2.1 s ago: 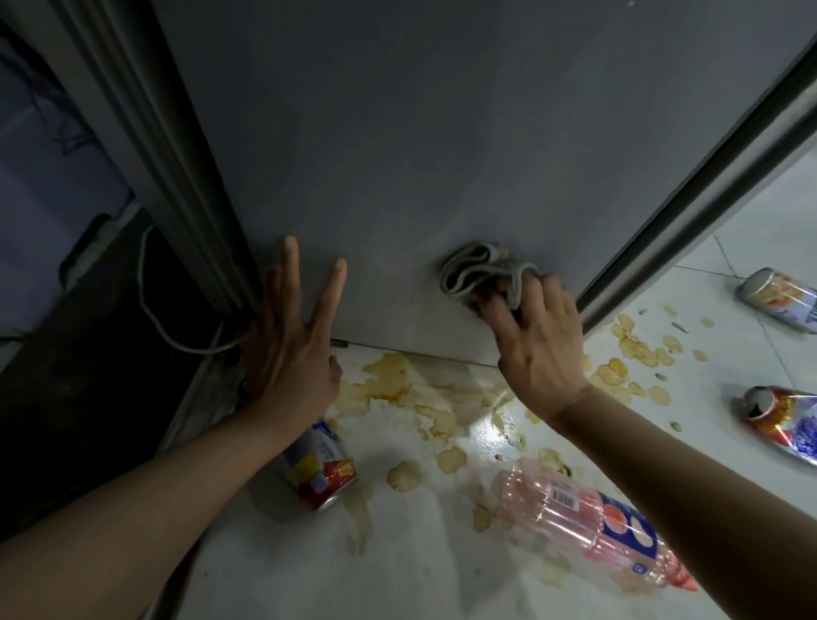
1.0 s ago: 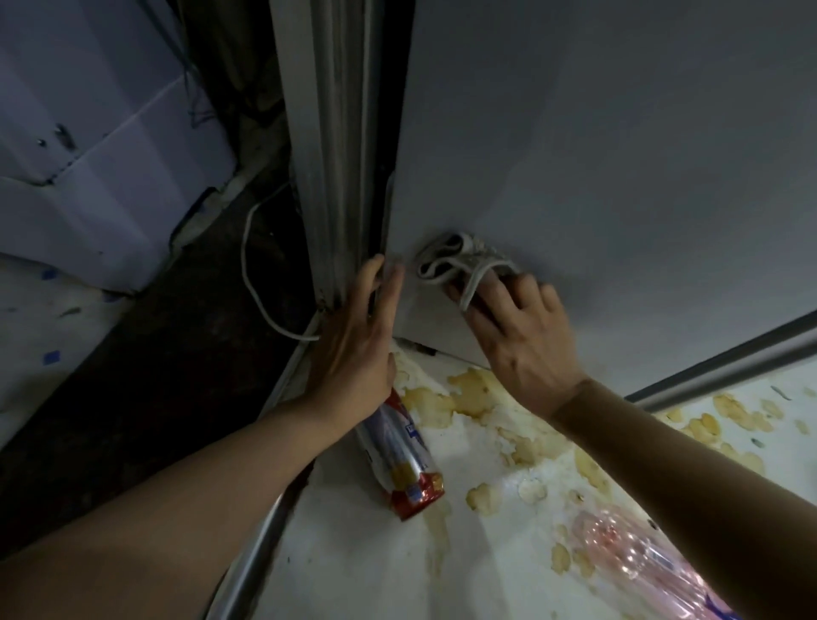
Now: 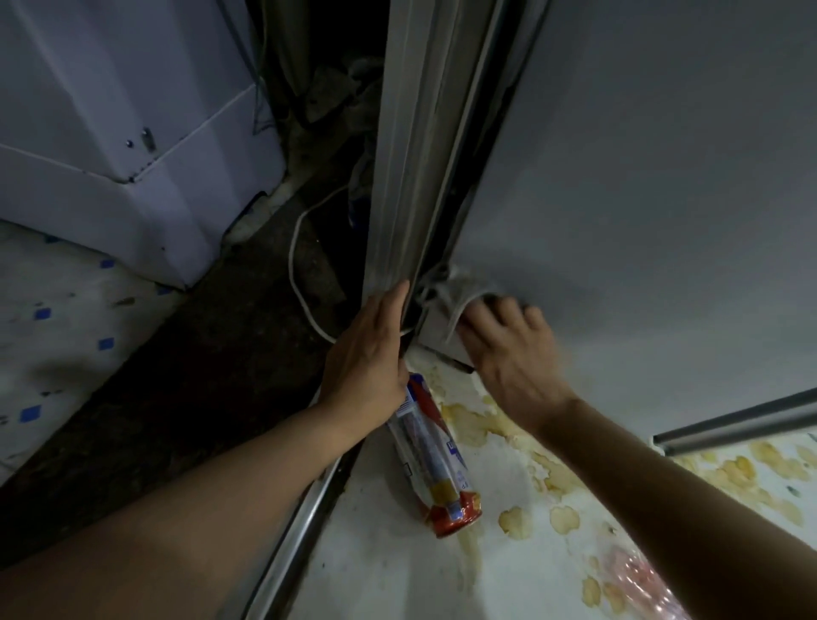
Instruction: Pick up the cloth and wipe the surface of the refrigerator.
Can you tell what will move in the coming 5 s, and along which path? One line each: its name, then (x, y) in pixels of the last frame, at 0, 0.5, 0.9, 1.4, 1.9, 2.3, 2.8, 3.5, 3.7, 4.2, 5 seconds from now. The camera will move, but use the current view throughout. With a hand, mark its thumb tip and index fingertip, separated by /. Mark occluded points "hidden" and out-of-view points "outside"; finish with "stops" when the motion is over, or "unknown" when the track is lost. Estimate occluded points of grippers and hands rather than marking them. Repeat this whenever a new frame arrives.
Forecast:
gray cleaning cloth: (452, 294) (411, 337) (435, 340) (493, 379) (598, 424) (654, 446) (773, 537) (662, 452) (663, 456) (788, 436) outside
left hand: (404, 353)/(407, 274) (386, 362)/(387, 287) (412, 366)/(426, 290) (448, 381)/(452, 293) (526, 422)/(618, 370) (526, 419)/(604, 365) (611, 440)/(737, 416) (666, 433)/(722, 407) (685, 435)/(741, 406) (776, 391)/outside outside
right hand: (473, 331)/(456, 301) (437, 382)/(410, 353) (453, 389)/(422, 362) (519, 418)/(482, 388) (611, 463)/(577, 432) (671, 491)/(637, 455) (779, 538)/(767, 502) (659, 455)/(698, 432) (663, 449)/(704, 438) (782, 427)/outside outside

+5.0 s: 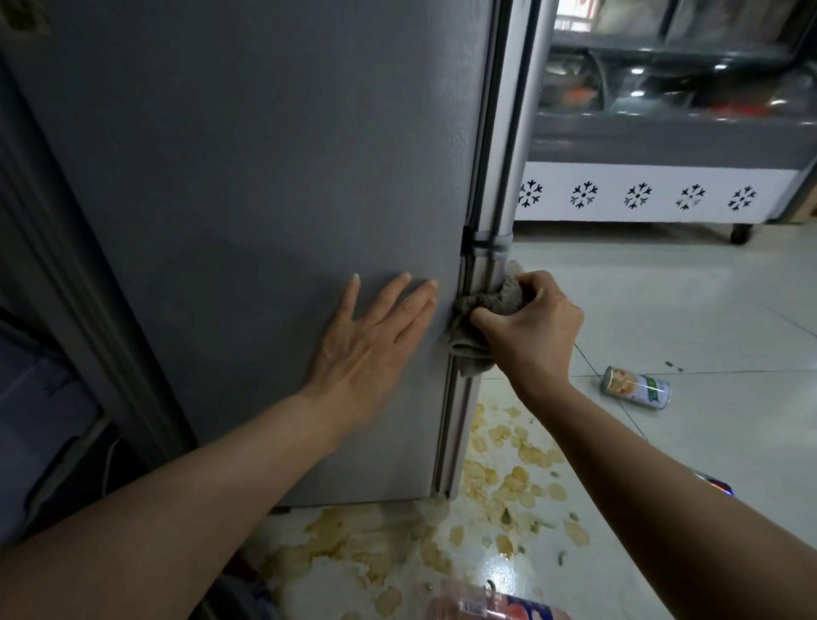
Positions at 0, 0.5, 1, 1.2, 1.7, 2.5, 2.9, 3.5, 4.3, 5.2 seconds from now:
gray cleaning cloth: (485, 320) (513, 211) (494, 224) (497, 194) outside outside outside hidden outside outside
left hand: (386, 345)/(433, 278) (397, 259)/(443, 196) (421, 180)/(470, 86) (424, 122)/outside (437, 13)/outside outside outside unknown
right hand: (478, 306)/(507, 284) (503, 199)/(537, 180) (489, 228)/(510, 204) (497, 197)/(514, 176) outside outside outside unknown

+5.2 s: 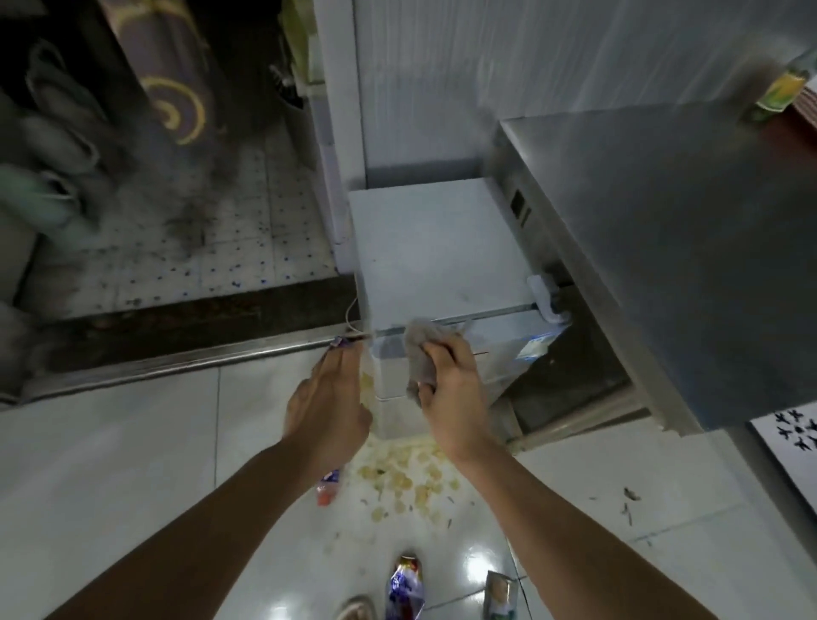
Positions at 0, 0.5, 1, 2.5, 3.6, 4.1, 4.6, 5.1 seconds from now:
gray cleaning cloth: (424, 354) (416, 334) (520, 317) (489, 344) (490, 356) (398, 362) (375, 383) (419, 361)
left hand: (365, 405)/(361, 340) (372, 398)/(381, 336) (401, 393)/(413, 353) (392, 368)/(402, 348) (370, 373)/(382, 349) (359, 379)/(362, 361) (350, 384)/(339, 366) (383, 387)/(373, 368)
right hand: (425, 378)/(424, 337) (425, 360)/(418, 354) (527, 351)/(529, 325) (481, 363)/(493, 346) (463, 369)/(484, 353) (399, 381)/(398, 363) (387, 396)/(369, 388) (431, 377)/(421, 372)

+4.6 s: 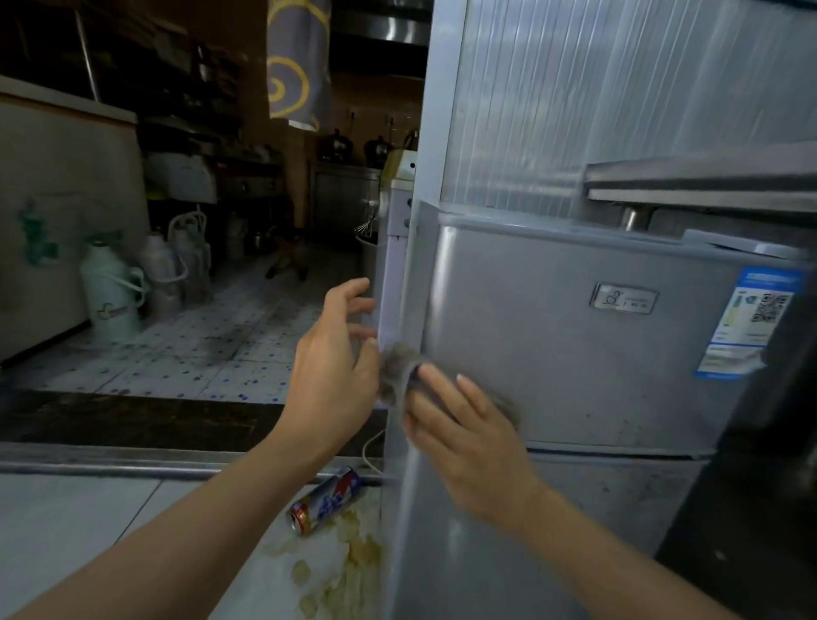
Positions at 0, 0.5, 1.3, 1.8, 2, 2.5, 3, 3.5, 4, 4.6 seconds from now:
gray cleaning cloth: (415, 384) (513, 302) (709, 327) (746, 399) (728, 379) (744, 423) (702, 427) (547, 428) (555, 436) (545, 440)
left hand: (374, 337)/(368, 274) (434, 359)/(427, 297) (465, 363)/(425, 332) (468, 363)/(424, 334) (460, 388)/(417, 371) (461, 389)/(418, 376) (450, 408)/(421, 389) (441, 410)/(420, 406) (425, 431)/(421, 414) (389, 456)/(399, 408)
right hand: (431, 421)/(402, 394) (530, 370)/(519, 317) (671, 377)/(721, 325) (702, 416)/(775, 394) (656, 407)/(736, 380) (688, 453)/(740, 418) (651, 464)/(708, 431) (491, 463)/(525, 428) (528, 464)/(539, 445) (524, 477)/(533, 440)

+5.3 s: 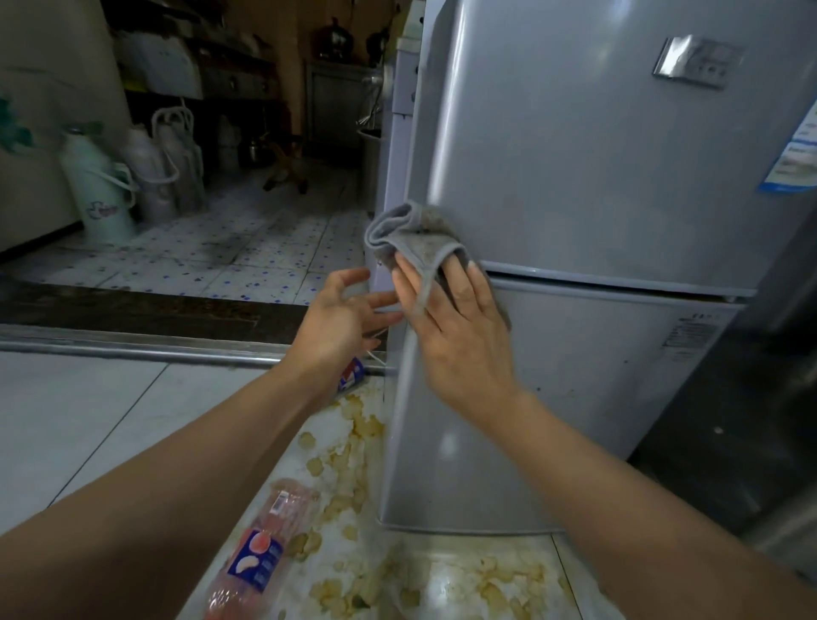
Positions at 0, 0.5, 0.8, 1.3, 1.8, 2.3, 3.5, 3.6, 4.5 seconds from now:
gray cleaning cloth: (421, 248) (484, 303) (670, 321) (689, 316) (679, 386) (690, 341) (492, 356) (458, 422) (428, 293)
left hand: (377, 307)/(376, 266) (395, 288)/(406, 283) (440, 313)/(415, 299) (437, 315)/(413, 302) (430, 360)/(410, 352) (429, 360)/(405, 356) (406, 404)/(400, 395) (401, 405)/(399, 396) (341, 389)/(361, 389)
right hand: (435, 300)/(409, 258) (501, 350)/(480, 306) (627, 370)/(671, 324) (630, 362)/(686, 319) (631, 404)/(693, 387) (631, 377)/(686, 339) (494, 396)/(461, 364) (479, 444)/(443, 423) (428, 328)/(404, 306)

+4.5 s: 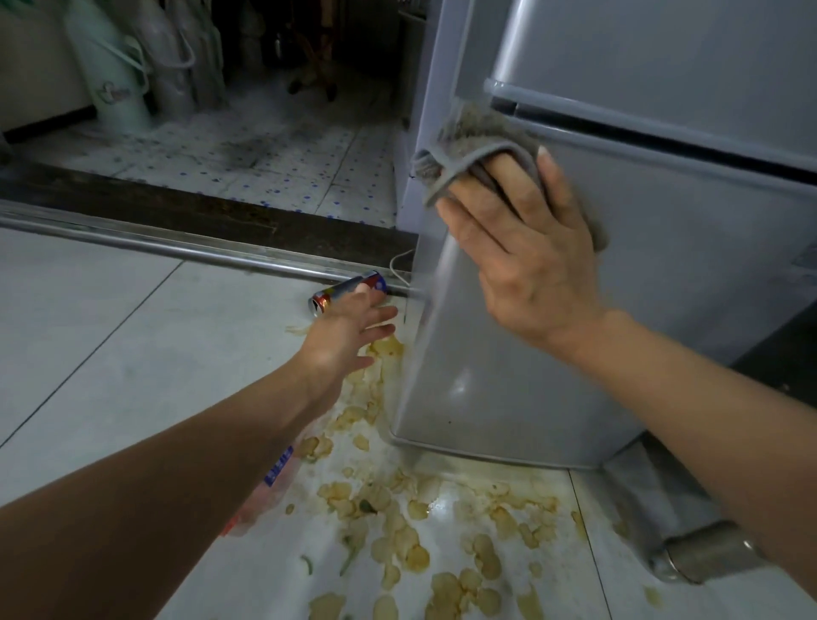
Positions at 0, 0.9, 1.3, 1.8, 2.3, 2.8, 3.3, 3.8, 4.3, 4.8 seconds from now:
gray cleaning cloth: (492, 160) (500, 280) (503, 381) (531, 397) (593, 401) (685, 384) (709, 383) (611, 424) (619, 432) (470, 421)
left hand: (366, 283)/(387, 290) (404, 348)/(411, 326) (452, 349)/(417, 330) (453, 345)/(416, 328) (455, 346)/(415, 323) (456, 347)/(418, 330) (435, 376)/(413, 357) (434, 374)/(418, 364) (434, 374)/(414, 363) (395, 387)/(414, 372)
right hand: (484, 208)/(456, 179) (531, 310)/(496, 285) (534, 398)/(506, 381) (550, 418)/(524, 402) (612, 420)/(599, 407) (668, 410)/(683, 395) (669, 412)/(699, 397) (575, 445)/(604, 430) (587, 442)/(625, 438) (467, 442)/(486, 419)

